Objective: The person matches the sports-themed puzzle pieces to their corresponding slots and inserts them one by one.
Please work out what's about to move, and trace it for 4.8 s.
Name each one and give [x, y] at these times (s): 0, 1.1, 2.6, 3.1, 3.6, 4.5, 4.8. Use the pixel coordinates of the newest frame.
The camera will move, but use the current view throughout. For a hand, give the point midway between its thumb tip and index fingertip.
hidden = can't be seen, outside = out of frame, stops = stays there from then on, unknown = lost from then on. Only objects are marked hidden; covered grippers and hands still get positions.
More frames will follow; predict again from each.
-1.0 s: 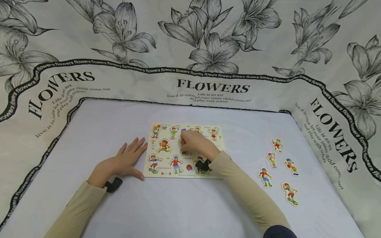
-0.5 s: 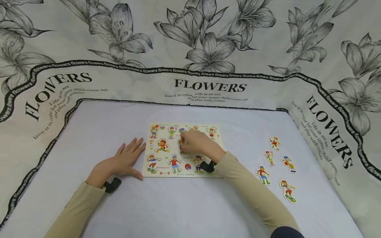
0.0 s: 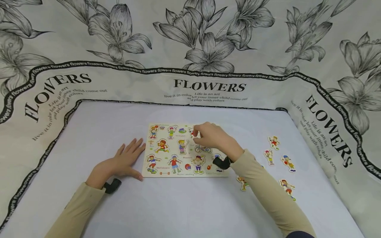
roller skater puzzle piece with red shirt and blue trousers: [263, 174] [263, 174] [263, 176] [263, 176] [262, 174] [246, 163] [239, 159]
right hand: [200, 138] [249, 144] [267, 173] [265, 172] [265, 171] [250, 160] [243, 157]

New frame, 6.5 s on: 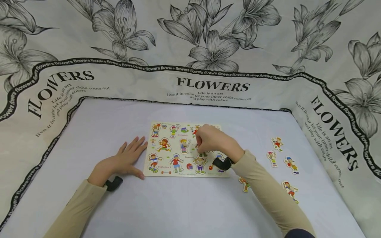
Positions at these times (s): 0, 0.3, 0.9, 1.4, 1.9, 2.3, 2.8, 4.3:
roller skater puzzle piece with red shirt and blue trousers: [201, 149] [194, 150] [180, 157] [176, 164] stops
right hand: [207, 148] [201, 148] [187, 155] [182, 162] [181, 164] [182, 164] [182, 164] [209, 138]

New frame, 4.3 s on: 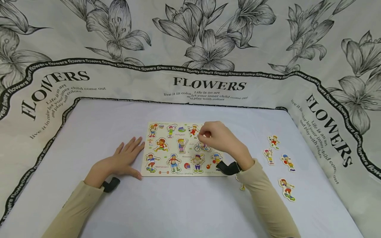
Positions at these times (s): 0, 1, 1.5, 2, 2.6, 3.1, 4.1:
soccer player puzzle piece in red: [273, 141] [273, 141] [273, 141] [273, 141] [273, 141] [273, 141] [266, 137]
right hand: [206, 138] [258, 124] [274, 122] [281, 125] [279, 138] [279, 140] [272, 135]

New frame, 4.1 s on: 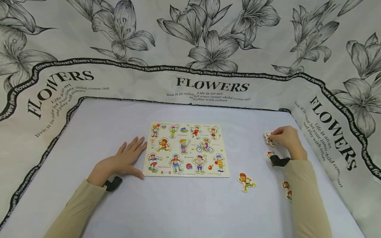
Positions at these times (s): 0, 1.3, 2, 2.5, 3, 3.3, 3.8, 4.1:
soccer player puzzle piece in red: [269, 139] [241, 124] [225, 120] [212, 119] [202, 124] [197, 128] [195, 132] [195, 132]
right hand: [275, 137] [247, 122] [231, 117] [220, 117] [209, 121] [204, 125] [202, 130] [201, 131]

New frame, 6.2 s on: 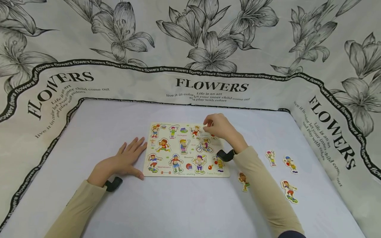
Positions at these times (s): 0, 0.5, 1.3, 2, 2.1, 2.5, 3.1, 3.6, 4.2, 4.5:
right hand: [210, 127] [221, 129] [259, 134] [278, 148] [279, 150] [276, 157] [276, 159] [276, 159] [274, 155] [273, 153]

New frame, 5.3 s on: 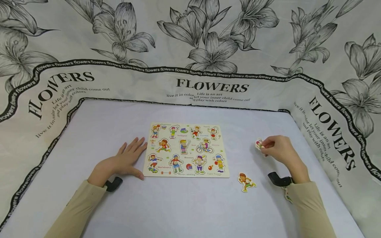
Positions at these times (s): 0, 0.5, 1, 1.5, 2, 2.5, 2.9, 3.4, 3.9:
volleyball player puzzle piece with pink hair and green shirt: [261, 147] [256, 143] [249, 139] [238, 136] [225, 131] [211, 128] [199, 126] [186, 126] [177, 128]
right hand: [266, 148] [262, 146] [255, 142] [244, 139] [232, 134] [219, 130] [207, 128] [193, 128] [183, 130]

